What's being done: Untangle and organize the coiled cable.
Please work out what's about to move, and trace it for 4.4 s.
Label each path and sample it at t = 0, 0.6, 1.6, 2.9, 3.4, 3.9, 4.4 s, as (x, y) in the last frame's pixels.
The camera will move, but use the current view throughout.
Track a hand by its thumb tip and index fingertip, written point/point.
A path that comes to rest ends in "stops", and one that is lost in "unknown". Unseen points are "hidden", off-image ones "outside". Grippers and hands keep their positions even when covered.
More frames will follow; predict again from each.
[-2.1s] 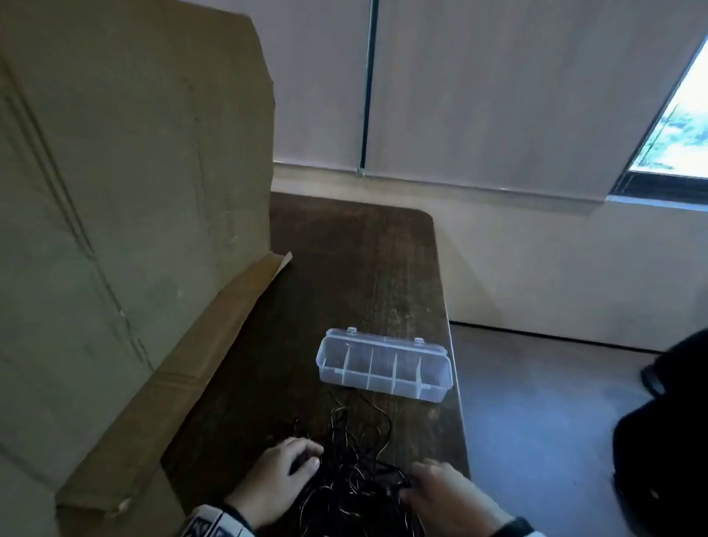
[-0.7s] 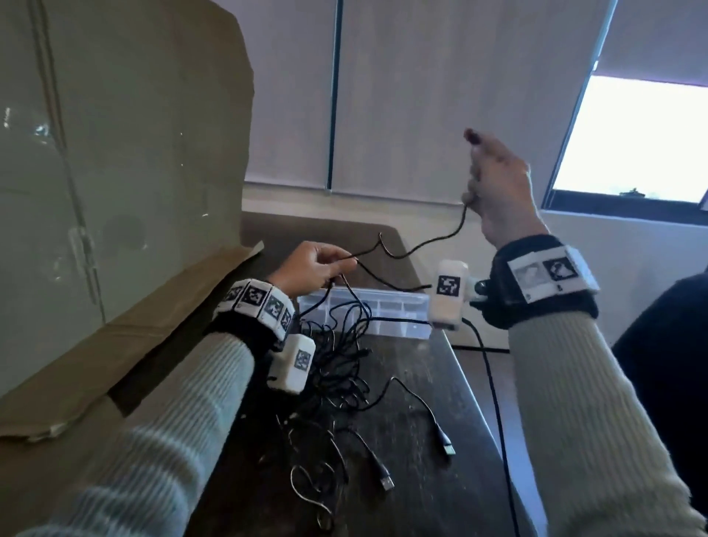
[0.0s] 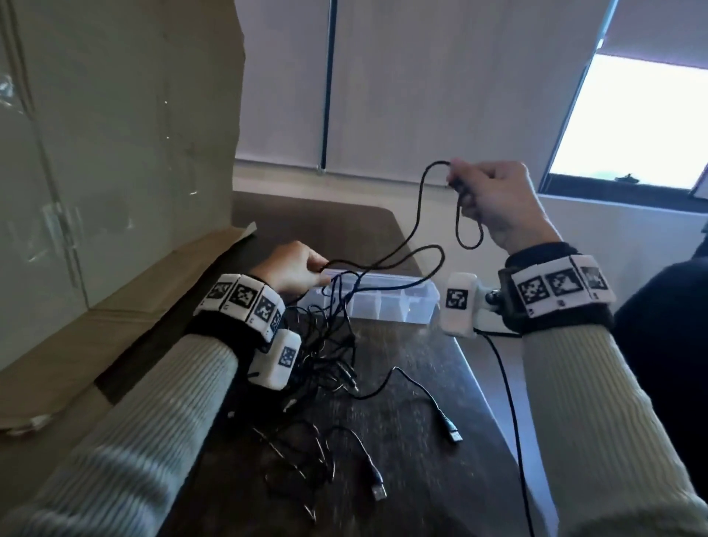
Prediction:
black USB cable: (426, 199) (584, 122) (526, 153) (448, 200) (421, 257) (416, 232) (524, 120)
left hand: (337, 278)/(330, 265) (386, 301)/(379, 316) (368, 291)/(370, 308) (398, 298)/(393, 321) (386, 207)/(394, 226) (406, 246)/(414, 269) (385, 381)/(367, 360)
right hand: (451, 161)/(448, 184) (680, 43)/(670, 45) (559, 114)/(565, 120) (457, 169)/(462, 156) (421, 230)/(404, 228) (412, 195)/(409, 208) (559, 63)/(578, 59)

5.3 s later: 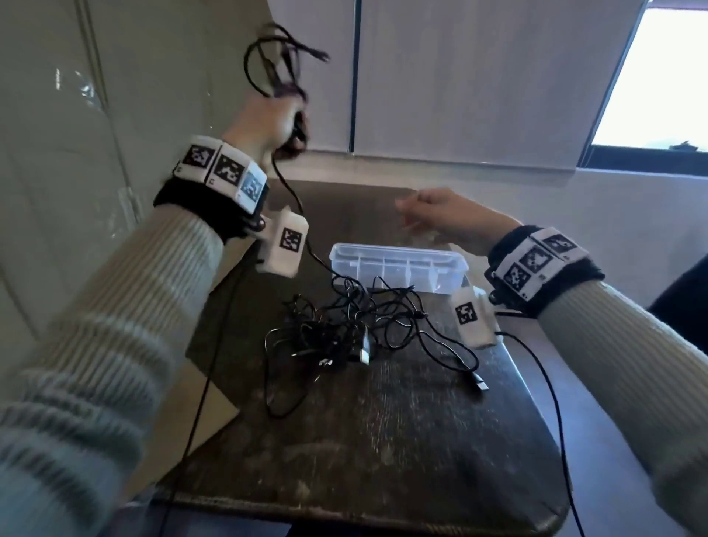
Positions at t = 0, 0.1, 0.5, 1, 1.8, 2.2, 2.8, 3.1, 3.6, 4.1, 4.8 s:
black USB cable: (282, 83) (247, 52) (259, 99) (304, 243) (306, 244) (262, 282) stops
thick black cable: hidden hidden hidden (397, 322) (399, 323) (398, 287) (454, 193) (528, 221) (546, 186) (411, 199) (522, 210)
left hand: (297, 95)/(302, 108) (247, 66)/(251, 79) (242, 103)/(237, 101) (291, 261)/(265, 246) (292, 258)/(285, 259) (333, 207)/(332, 202) (406, 282)/(402, 295) (400, 306)/(386, 299) (375, 273)/(373, 275) (402, 234)/(398, 244) (404, 259)/(403, 276)
right hand: (394, 204)/(396, 216) (390, 260)/(395, 265) (396, 324)/(396, 316) (398, 313)/(399, 313) (402, 316)/(412, 321) (404, 275)/(401, 278) (483, 164)/(482, 164) (555, 106)/(553, 115) (609, 20)/(588, 64) (423, 193)/(438, 217) (476, 123)/(498, 144)

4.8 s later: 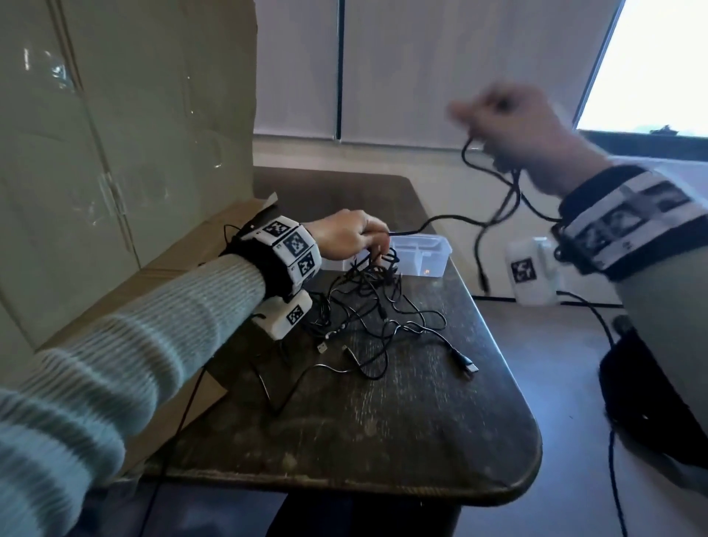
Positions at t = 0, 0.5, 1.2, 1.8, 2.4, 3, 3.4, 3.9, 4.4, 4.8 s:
thick black cable: (498, 188) (450, 215) (429, 258) (505, 131) (458, 148) (393, 177) (283, 126) (224, 268) (212, 281) (166, 271)
thin black USB cable: hidden hidden hidden (413, 326) (413, 326) (413, 326) (413, 326) (413, 326) (385, 320) (401, 259)
left hand: (387, 240)/(386, 257) (392, 238)/(386, 251) (385, 193)/(395, 206) (384, 214)/(387, 230) (355, 160)/(366, 179) (414, 214)/(402, 214) (292, 124)/(278, 138) (233, 282)/(206, 280) (241, 269)/(213, 246) (351, 327)/(379, 291)
right hand: (451, 102)/(473, 122) (430, 145)/(424, 163) (385, 236)/(393, 212) (557, 29)/(544, 36) (514, 81)/(508, 86) (395, 126)/(388, 138) (395, 223)/(389, 223) (392, 338)/(391, 317) (369, 295)/(373, 312) (408, 223)/(395, 212)

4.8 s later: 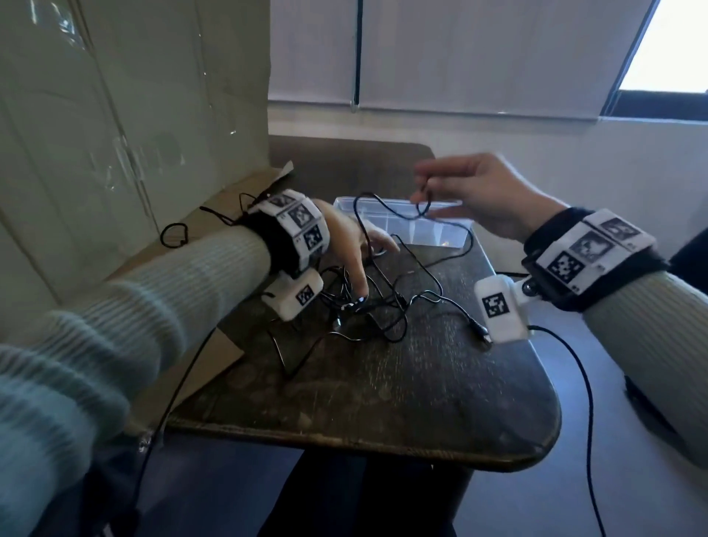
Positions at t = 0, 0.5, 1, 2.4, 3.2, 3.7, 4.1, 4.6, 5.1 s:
short black cable: (337, 293) (337, 293) (337, 293) (373, 125) (390, 87) (274, 198) (206, 343) (169, 411) (169, 411)
kinked black cable: (299, 363) (299, 363) (299, 363) (299, 363) (299, 363) (299, 363) (299, 363) (299, 363) (372, 325)
thin black USB cable: (420, 221) (436, 223) (408, 288) (389, 266) stops
left hand: (367, 294)/(396, 260) (373, 221)/(371, 226) (379, 248)/(390, 213) (386, 70)/(370, 93) (399, 175)/(394, 174) (262, 199)/(265, 196) unknown
right hand: (429, 185)/(415, 174) (413, 173)/(421, 128) (391, 258)/(388, 261) (395, 92)/(396, 127) outside (332, 205)/(328, 208) (278, 324)/(259, 316) (404, 353)/(394, 337) (426, 339)/(430, 337)

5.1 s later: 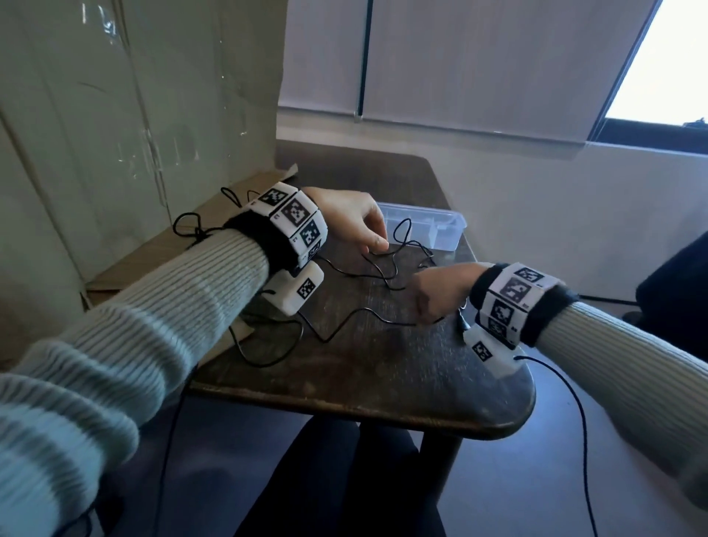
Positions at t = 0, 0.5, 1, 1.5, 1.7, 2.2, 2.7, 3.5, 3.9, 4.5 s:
kinked black cable: (371, 312) (446, 88) (477, 96) (435, 32) (403, 19) (391, 181) (384, 157) (388, 222) (359, 249) (362, 286)
thin black USB cable: (393, 257) (393, 257) (393, 257) (393, 257) (368, 285) (378, 285) (378, 285) (408, 276) (443, 171) (490, 120)
left hand: (387, 244)/(385, 244) (450, 211)/(436, 172) (468, 229)/(461, 222) (438, 56)/(449, 69) (411, 14)/(420, 38) (420, 133)/(388, 150) (397, 149)/(394, 170) (387, 237)/(393, 235) (341, 256)/(351, 247) (407, 224)/(413, 221)
right hand: (420, 326)/(423, 324) (474, 68)/(468, 72) (511, 9)/(492, 10) (400, 258)/(396, 209) (397, 267)/(397, 272) (438, 188)/(436, 192) (449, 152)/(443, 153) (413, 282)/(411, 287) (467, 110)/(460, 116) (556, 62)/(540, 66)

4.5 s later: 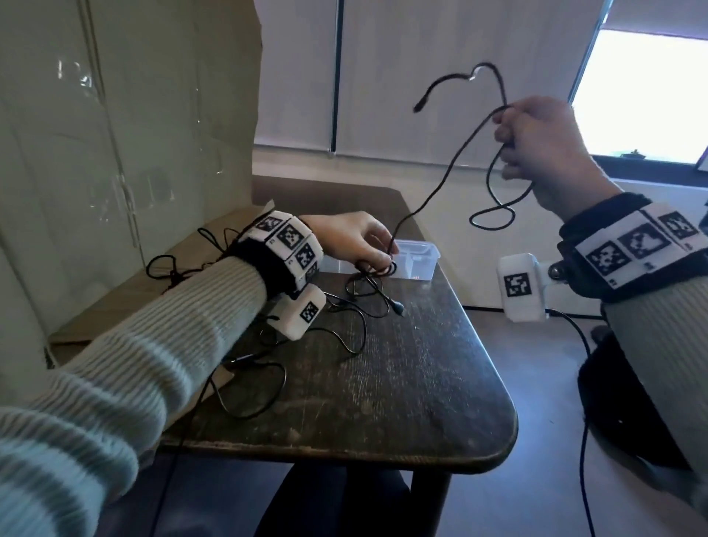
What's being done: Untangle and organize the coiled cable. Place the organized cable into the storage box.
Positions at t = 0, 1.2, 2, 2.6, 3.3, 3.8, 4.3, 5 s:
thin black USB cable: (454, 166) (405, 250) (423, 248) (429, 301) (386, 294) (391, 285) (415, 228) (359, 212)
left hand: (384, 262)/(390, 258) (364, 229)/(369, 242) (350, 238)/(341, 229) (336, 252)/(344, 256) (378, 256)/(391, 248) (355, 230)/(366, 256) (390, 257)/(395, 280) (271, 142)/(298, 132)
right hand: (506, 119)/(493, 121) (464, 238)/(464, 245) (523, 244)/(530, 227) (497, 224)/(494, 212) (401, 259)/(389, 254) (388, 267)/(381, 286) (446, 182)/(427, 199) (375, 225)/(360, 244)

